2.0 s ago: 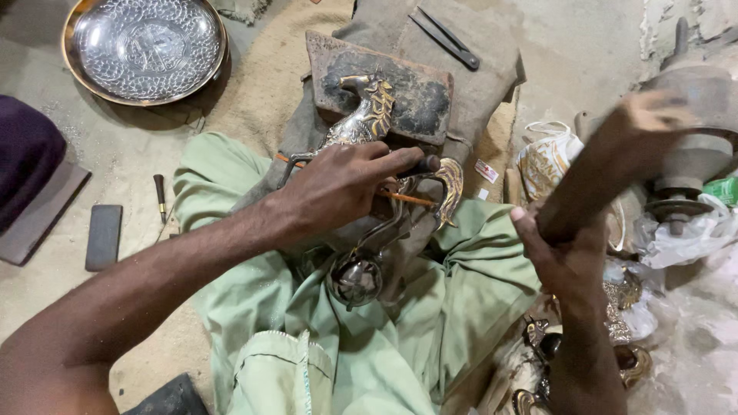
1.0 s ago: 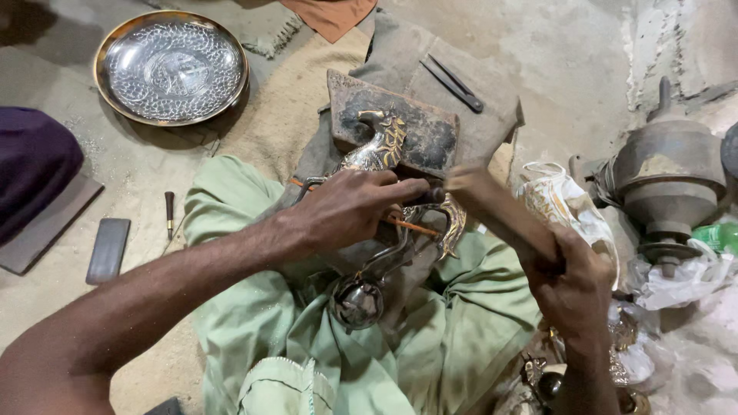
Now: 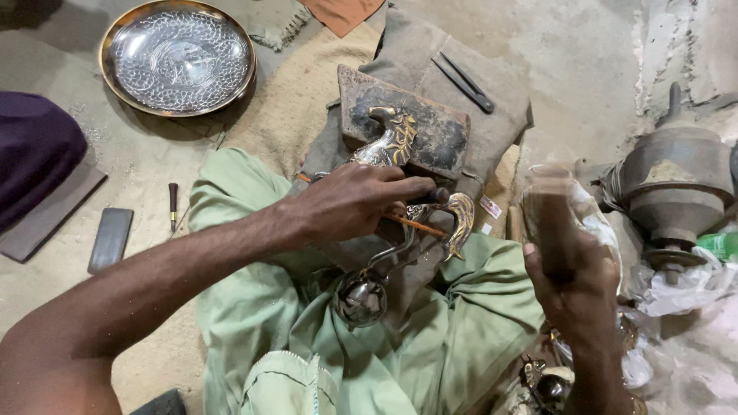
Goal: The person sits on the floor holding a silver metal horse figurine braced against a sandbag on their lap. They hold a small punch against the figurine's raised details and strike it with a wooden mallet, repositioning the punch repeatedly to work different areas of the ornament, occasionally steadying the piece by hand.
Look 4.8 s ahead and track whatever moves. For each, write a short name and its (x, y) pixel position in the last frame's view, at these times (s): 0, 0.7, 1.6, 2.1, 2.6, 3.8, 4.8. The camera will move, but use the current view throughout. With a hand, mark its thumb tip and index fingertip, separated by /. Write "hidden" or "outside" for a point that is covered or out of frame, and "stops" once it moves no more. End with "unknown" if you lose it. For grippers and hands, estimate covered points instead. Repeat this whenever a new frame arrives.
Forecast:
wooden mallet stick: (553, 228) (518, 224) (548, 224) (670, 248) (596, 222) (562, 227) (647, 240)
left hand: (392, 208)/(431, 184) (398, 215)/(433, 184) (392, 200)/(441, 188) (398, 201)/(446, 183) (398, 205)/(444, 186) (397, 209)/(442, 188) (393, 205)/(438, 186)
right hand: (530, 253)/(562, 240) (546, 255)/(569, 239) (566, 246)/(590, 239) (566, 240)/(592, 231) (565, 239)/(601, 240) (571, 238)/(588, 234) (554, 240)/(572, 242)

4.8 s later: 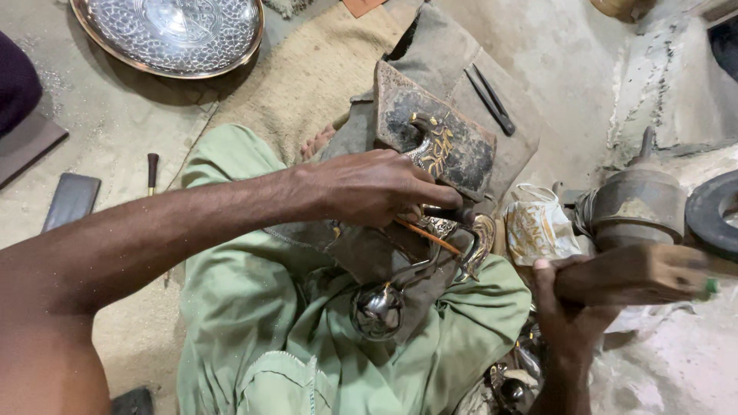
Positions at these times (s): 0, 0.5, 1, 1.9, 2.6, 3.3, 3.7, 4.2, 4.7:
wooden mallet stick: (628, 277) (550, 262) (523, 252) (531, 269) (568, 289) (504, 271) (557, 287) (486, 259) (564, 289)
left hand: (407, 216)/(458, 205) (401, 210)/(457, 205) (403, 211)/(459, 204) (390, 204)/(451, 198) (404, 216)/(447, 200) (401, 206)/(448, 198) (398, 200)/(452, 199) (410, 228)/(445, 202) (406, 220)/(448, 200)
right hand: (545, 265)/(560, 268) (523, 264)/(551, 261) (515, 274)/(540, 272) (495, 266)/(516, 267) (494, 276)/(499, 282) (458, 291)/(484, 293) (476, 288)/(493, 287) (464, 294)/(502, 287) (482, 301)/(497, 301)

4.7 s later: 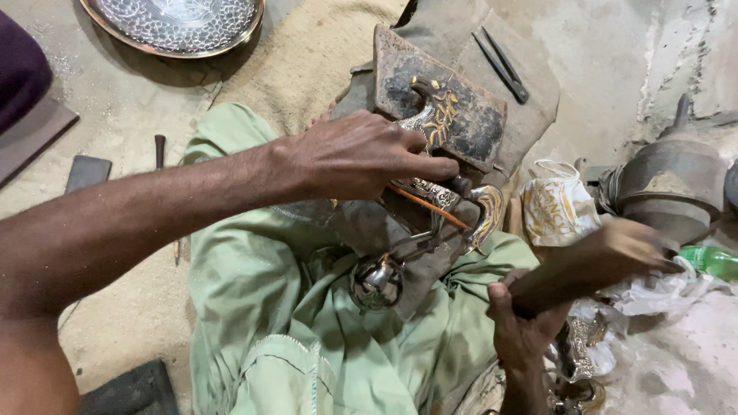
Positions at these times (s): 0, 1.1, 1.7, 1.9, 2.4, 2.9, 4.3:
wooden mallet stick: (582, 267) (529, 238) (509, 235) (555, 254) (522, 226) (547, 243) (542, 226)
small dark metal punch: (451, 183) (456, 178) (453, 179) (455, 178) (458, 176) (454, 179) (437, 165)
left hand: (411, 196)/(455, 173) (402, 168)/(460, 166) (393, 161)/(456, 167) (393, 165)/(459, 165) (402, 157)/(465, 166) (388, 164)/(453, 165) (384, 161)/(456, 150)
right hand: (494, 280)/(511, 281) (493, 277)/(543, 261) (489, 275)/(540, 253) (498, 276)/(540, 259) (495, 267)/(549, 243) (509, 275)/(558, 263) (505, 266)/(564, 244)

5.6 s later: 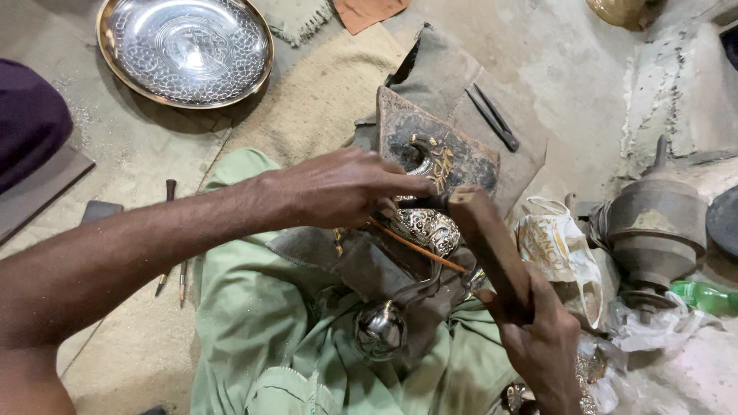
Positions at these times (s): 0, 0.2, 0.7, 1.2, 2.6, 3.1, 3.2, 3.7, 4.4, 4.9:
wooden mallet stick: (494, 251) (534, 254) (510, 250) (519, 254) (524, 251) (501, 248) (478, 251) (486, 244) (478, 238) (475, 241)
small dark metal punch: (424, 203) (428, 203) (421, 200) (417, 198) (411, 194) (409, 193) (412, 191) (412, 188) (406, 183) (404, 187)
left hand: (390, 197)/(440, 196) (382, 196)/(440, 191) (386, 212)/(441, 191) (382, 198)/(433, 188) (378, 202)/(431, 181) (372, 199)/(427, 179) (372, 204)/(422, 179) (375, 200)/(425, 179) (373, 196)/(409, 175) (366, 199)/(417, 177)
right hand: (488, 301)/(526, 272) (492, 299)/(538, 266) (485, 298)/(528, 273) (479, 292)/(523, 271) (470, 295)/(501, 282) (464, 299)/(495, 279) (461, 307)/(491, 271) (468, 304)/(500, 271) (469, 303)/(497, 258) (467, 303)/(491, 256)

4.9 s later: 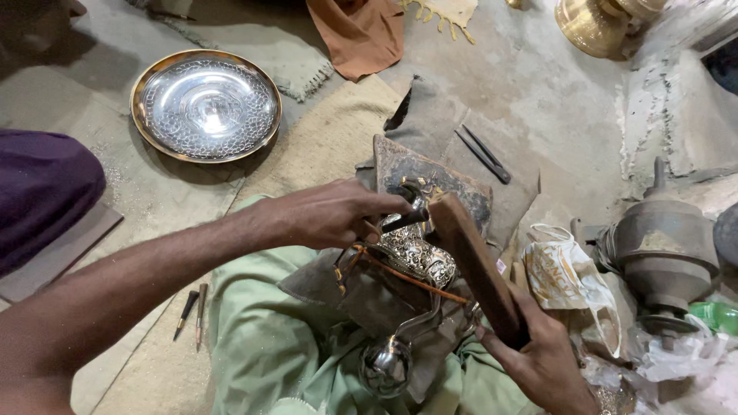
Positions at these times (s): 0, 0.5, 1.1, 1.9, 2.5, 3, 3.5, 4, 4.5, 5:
wooden mallet stick: (479, 270) (504, 321) (553, 334) (532, 275) (498, 295) (564, 237) (443, 174) (395, 167) (467, 207) (482, 230)
small dark metal punch: (404, 221) (406, 198) (442, 240) (416, 229) (397, 260) (396, 258) (388, 234) (373, 228) (390, 231) (402, 232)
silver horse figurine: (415, 252) (415, 252) (415, 252) (415, 252) (412, 248) (410, 247) (415, 250) (410, 249) (420, 256) (430, 262)
orange cord: (409, 279) (409, 279) (409, 279) (409, 279) (409, 279) (447, 266) (417, 270) (408, 242) (425, 246) (425, 246)
left hand: (369, 235)/(416, 211) (389, 223)/(428, 189) (437, 267)/(455, 230) (415, 257)/(420, 216) (388, 279)/(407, 244) (383, 281)/(407, 243) (386, 259)/(389, 220) (382, 255)/(378, 216) (406, 265)/(400, 225) (412, 265)/(406, 226)
right hand: (476, 333)/(495, 284) (494, 364)/(531, 327) (539, 372)/(576, 349) (535, 329)/(562, 297) (462, 331)/(471, 321) (500, 272)/(508, 259) (442, 236)/(460, 204) (426, 236)/(430, 199) (474, 264)/(485, 230) (492, 282)/(507, 268)

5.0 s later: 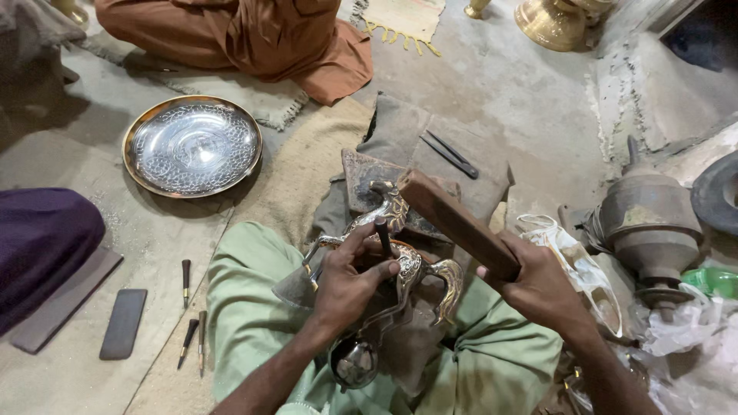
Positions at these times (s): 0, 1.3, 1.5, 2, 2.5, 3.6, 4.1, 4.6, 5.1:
wooden mallet stick: (461, 225) (481, 219) (472, 233) (501, 220) (499, 211) (502, 219) (507, 217) (510, 212) (502, 219)
small dark metal punch: (384, 236) (387, 245) (389, 260) (384, 258) (381, 251) (387, 256) (389, 252) (386, 246) (387, 253)
left hand: (397, 266)/(388, 230) (389, 268)/(393, 226) (392, 269)/(391, 247) (388, 271)/(386, 248) (386, 270)/(385, 242) (386, 269)/(392, 233) (389, 270)/(392, 234) (383, 269)/(386, 230) (385, 269)/(392, 233)
right hand: (478, 274)/(491, 258) (506, 273)/(513, 227) (523, 244)/(520, 212) (539, 221)/(528, 188) (535, 215)/(526, 184) (541, 221)/(525, 194) (546, 225)/(534, 194) (546, 220)/(534, 191) (533, 223)/(524, 197)

